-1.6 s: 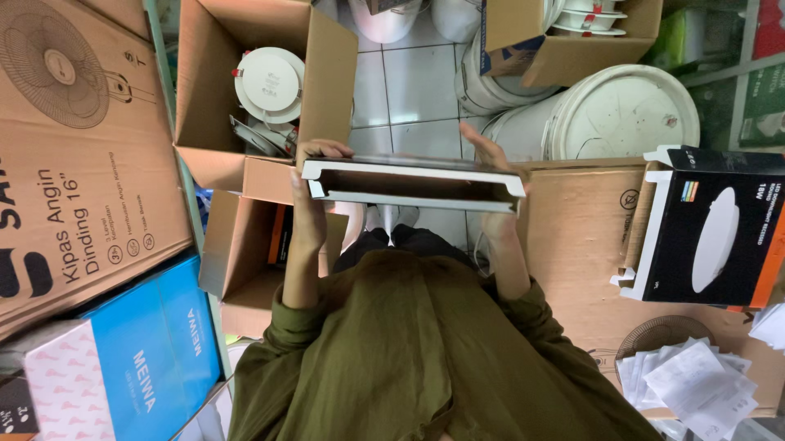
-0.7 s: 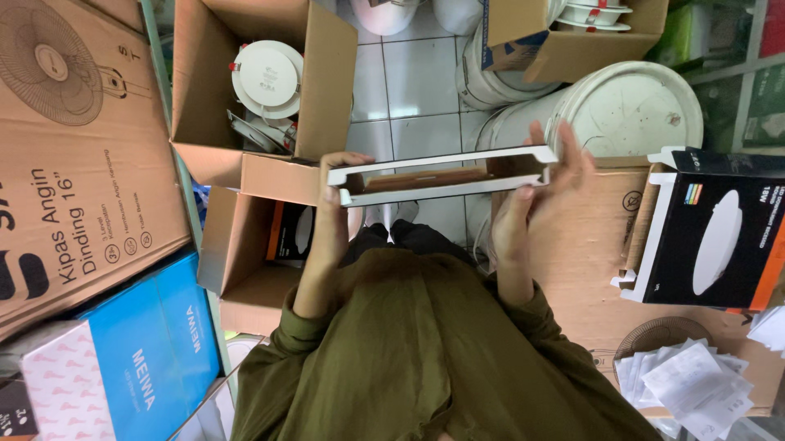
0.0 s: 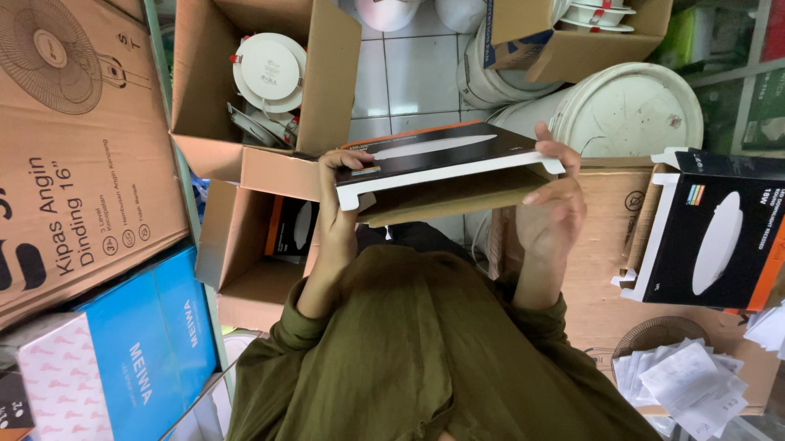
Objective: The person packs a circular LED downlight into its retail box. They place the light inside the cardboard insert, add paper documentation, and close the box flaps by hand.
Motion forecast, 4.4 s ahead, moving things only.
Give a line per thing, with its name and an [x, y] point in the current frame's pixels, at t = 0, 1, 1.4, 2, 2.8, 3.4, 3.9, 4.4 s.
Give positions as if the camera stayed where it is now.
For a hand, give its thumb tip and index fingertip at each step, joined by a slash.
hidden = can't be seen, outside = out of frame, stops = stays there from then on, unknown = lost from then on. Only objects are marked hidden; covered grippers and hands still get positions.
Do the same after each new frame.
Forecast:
black and orange downlight retail box: [442, 169] [396, 167] [388, 166] [384, 178] [400, 166] [393, 162] [385, 172] [394, 196]
left hand: [356, 192]/[359, 165] [320, 200]/[301, 158] [304, 193]/[294, 144] [305, 172]/[285, 127] [320, 193]/[295, 138] [325, 198]/[285, 129] [347, 228]/[290, 168] [341, 201]/[303, 152]
right hand: [553, 212]/[529, 200] [513, 208]/[490, 194] [481, 219]/[476, 202] [470, 248]/[466, 227] [509, 201]/[498, 195] [516, 210]/[487, 190] [496, 174]/[481, 186] [521, 217]/[491, 207]

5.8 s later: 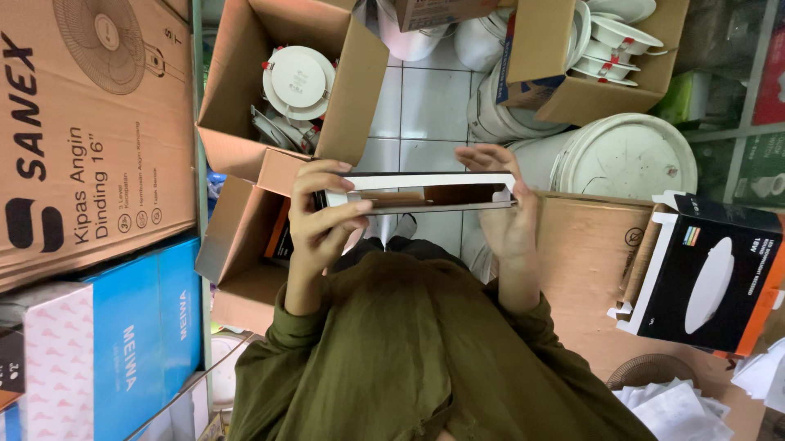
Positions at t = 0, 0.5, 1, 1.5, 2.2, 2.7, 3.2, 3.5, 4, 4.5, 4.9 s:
black and orange downlight retail box: [420, 192] [427, 196] [430, 199] [432, 201] [432, 201] [435, 199] [426, 200] [427, 196] [435, 198] [444, 202] [435, 204]
left hand: [373, 222]/[362, 201] [363, 204]/[338, 152] [370, 207]/[347, 177] [370, 207]/[347, 200] [370, 211]/[352, 202] [376, 216]/[353, 196] [370, 216]/[346, 187] [372, 218]/[350, 185] [400, 237]/[356, 171] [403, 235]/[372, 175] [392, 225]/[374, 185]
right hand: [519, 182]/[484, 149] [520, 202]/[507, 183] [494, 203]/[510, 185] [494, 206]/[512, 187] [493, 209]/[514, 192] [511, 214]/[520, 189] [496, 211]/[523, 207] [496, 215]/[519, 198] [481, 236]/[508, 183] [494, 230]/[511, 185] [482, 232]/[506, 179]

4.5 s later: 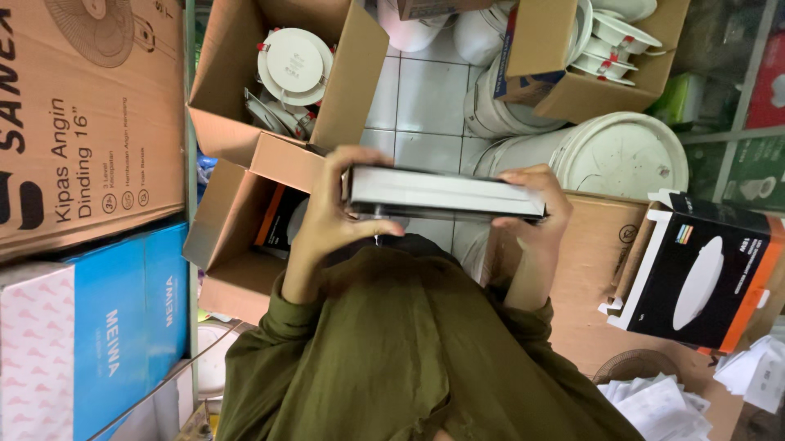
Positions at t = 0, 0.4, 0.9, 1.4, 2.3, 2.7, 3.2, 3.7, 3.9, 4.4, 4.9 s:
black and orange downlight retail box: [444, 196] [435, 197] [420, 166] [475, 109] [423, 192] [398, 174] [397, 178] [406, 190] [407, 178] [438, 176] [446, 190]
left hand: [402, 227]/[372, 165] [391, 218]/[374, 176] [374, 204]/[336, 144] [395, 186]/[367, 134] [341, 197]/[339, 164] [334, 181]/[339, 152] [339, 159]/[319, 134] [346, 173]/[347, 146] [345, 171]/[348, 139] [350, 166]/[351, 143] [351, 181]/[360, 149]
right hand: [493, 225]/[511, 181] [481, 227]/[507, 174] [473, 191]/[491, 156] [444, 198]/[455, 189] [581, 198]/[498, 138] [478, 207]/[474, 146] [491, 211]/[475, 179] [538, 230]/[484, 184] [458, 242]/[469, 174] [485, 215]/[453, 195] [512, 237]/[498, 210]

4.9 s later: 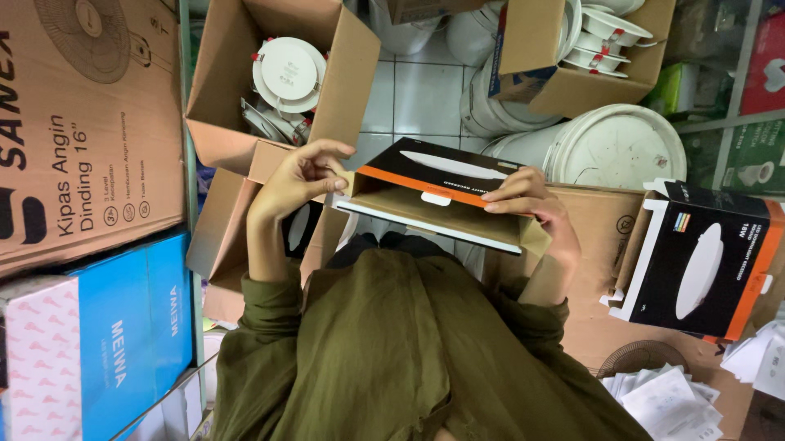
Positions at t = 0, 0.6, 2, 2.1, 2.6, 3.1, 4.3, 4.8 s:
black and orange downlight retail box: [439, 190] [455, 179] [389, 173] [389, 182] [414, 194] [393, 192] [430, 81] outside
left hand: [345, 184]/[353, 152] [355, 201]/[352, 131] [373, 211]/[362, 178] [377, 218]/[374, 188] [387, 231]/[390, 189] [362, 232]/[359, 200] [397, 108]/[380, 59] outside
right hand: [506, 235]/[491, 208] [503, 214]/[523, 175] [433, 217]/[437, 181] [444, 235]/[445, 165] [416, 209]/[428, 196] [448, 205]/[450, 187] [455, 105]/[453, 82] outside

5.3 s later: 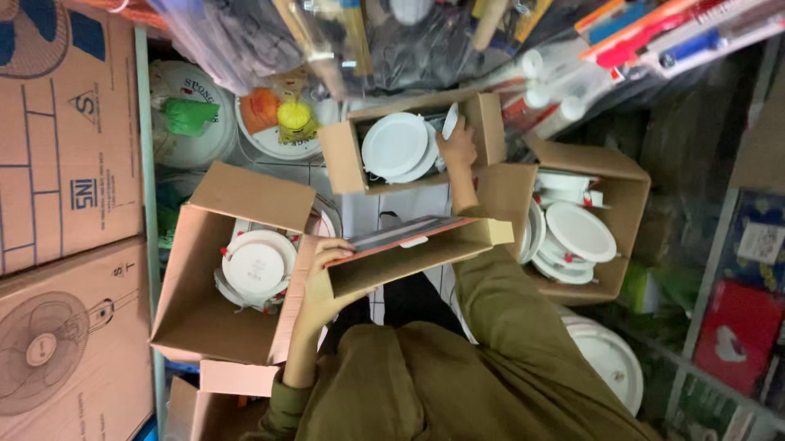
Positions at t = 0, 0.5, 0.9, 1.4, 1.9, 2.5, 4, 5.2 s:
black and orange downlight retail box: [407, 251] [397, 214] [369, 261] [358, 400] outside outside outside outside
round white LED downlight: [450, 121] [458, 118] [510, 144] [552, 337] outside outside outside outside
left hand: [373, 288]/[347, 253] [366, 254]/[334, 218] [341, 298]/[306, 263] [321, 424]/[304, 374] outside outside outside outside
right hand: [433, 129]/[462, 110] [448, 123]/[480, 105] [528, 164]/[538, 152] [557, 405]/[608, 367] outside outside outside outside

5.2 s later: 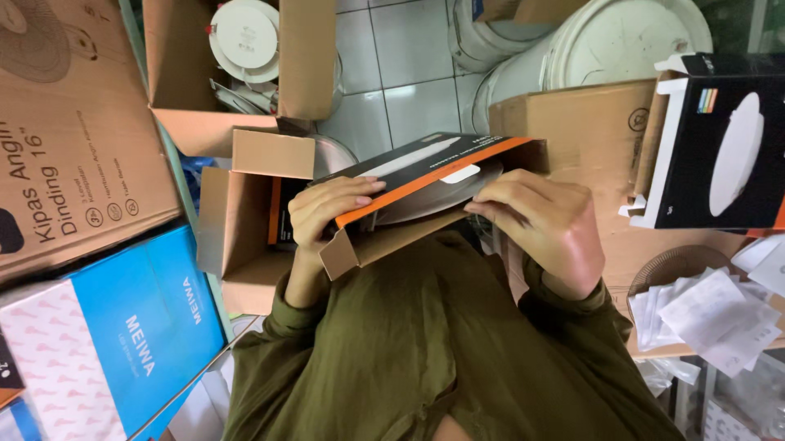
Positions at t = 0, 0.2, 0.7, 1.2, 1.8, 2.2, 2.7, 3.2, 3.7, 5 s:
black and orange downlight retail box: [417, 194] [437, 199] [493, 215] [534, 241] [594, 248] [545, 242] [421, 224] [367, 225] [360, 221] [435, 201]
round white LED downlight: [432, 198] [434, 200] [499, 216] [539, 241] [595, 244] [548, 238] [428, 219] [362, 216] [346, 210] [443, 213]
white Eclat paper leaflet: [769, 267] [769, 267] [769, 267] [769, 267] outside outside [572, 203] [454, 191] [417, 189] hidden
left hand: [373, 221]/[363, 195] [389, 224]/[367, 190] [446, 223]/[445, 173] [493, 240]/[498, 181] [542, 257]/[550, 191] [495, 257]/[489, 198] [390, 253]/[376, 200] [351, 239]/[334, 188] [341, 232]/[325, 183] [382, 226]/[375, 205]
right hand: [471, 205]/[485, 197] [486, 212]/[503, 203] [646, 260]/[676, 256] [645, 264]/[726, 264] outside outside [606, 205]/[581, 179] [478, 170]/[462, 150] [474, 161]/[428, 160] [492, 216]/[495, 197]

